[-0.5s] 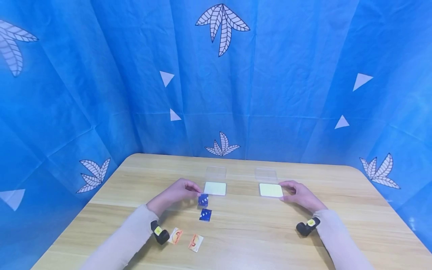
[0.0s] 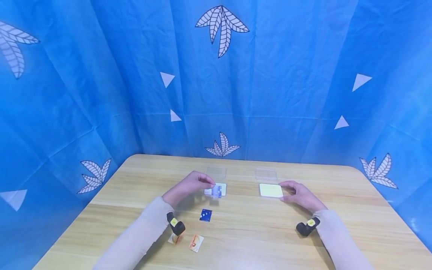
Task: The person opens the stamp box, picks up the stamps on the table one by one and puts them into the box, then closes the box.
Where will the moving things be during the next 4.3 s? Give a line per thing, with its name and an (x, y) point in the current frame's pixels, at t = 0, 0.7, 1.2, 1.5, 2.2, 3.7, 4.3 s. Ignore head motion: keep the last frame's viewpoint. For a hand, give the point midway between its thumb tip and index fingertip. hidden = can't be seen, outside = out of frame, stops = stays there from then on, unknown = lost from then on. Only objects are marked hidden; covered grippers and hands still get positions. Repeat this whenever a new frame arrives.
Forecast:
dark blue stamp: (217, 192) (239, 188) (252, 183) (259, 182) (270, 184) (276, 189) (276, 189)
left hand: (211, 186) (234, 181) (247, 177) (253, 177) (264, 179) (270, 184) (269, 184)

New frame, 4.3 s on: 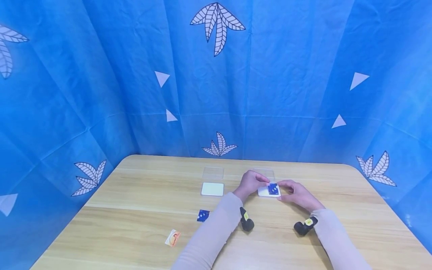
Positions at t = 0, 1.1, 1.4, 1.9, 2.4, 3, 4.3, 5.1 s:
left hand: (266, 184) (267, 183) (266, 183) (264, 178) (257, 174) (234, 173) (198, 204) (197, 212)

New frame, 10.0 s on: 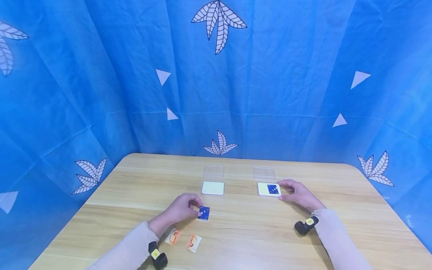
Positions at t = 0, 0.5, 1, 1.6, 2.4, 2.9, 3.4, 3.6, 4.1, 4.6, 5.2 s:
dark blue stamp: (204, 213) (204, 212) (209, 210) (218, 198) (245, 188) (254, 183) (259, 184) (261, 183) (264, 185) stops
left hand: (199, 212) (197, 209) (201, 206) (212, 193) (240, 184) (248, 180) (253, 180) (254, 180) (258, 181) stops

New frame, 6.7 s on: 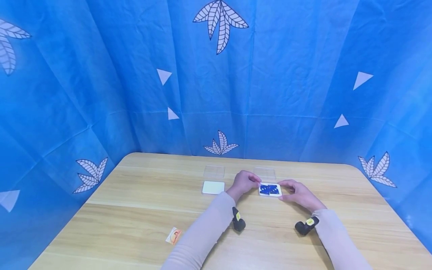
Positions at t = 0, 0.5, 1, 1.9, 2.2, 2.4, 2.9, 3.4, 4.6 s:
left hand: (258, 185) (258, 184) (253, 178) (228, 178) (217, 182) (208, 186) (189, 196) (180, 208) (169, 228)
right hand: (277, 191) (277, 191) (276, 190) (276, 187) (269, 185) (264, 185) (243, 186) (224, 187) (219, 188)

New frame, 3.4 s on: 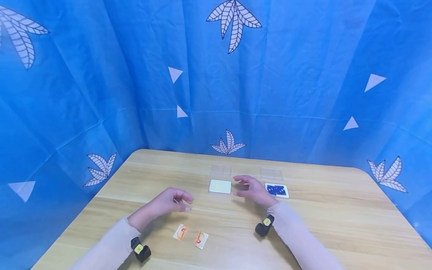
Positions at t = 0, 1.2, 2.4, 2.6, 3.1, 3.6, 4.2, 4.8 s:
left hand: (188, 205) (177, 225) stops

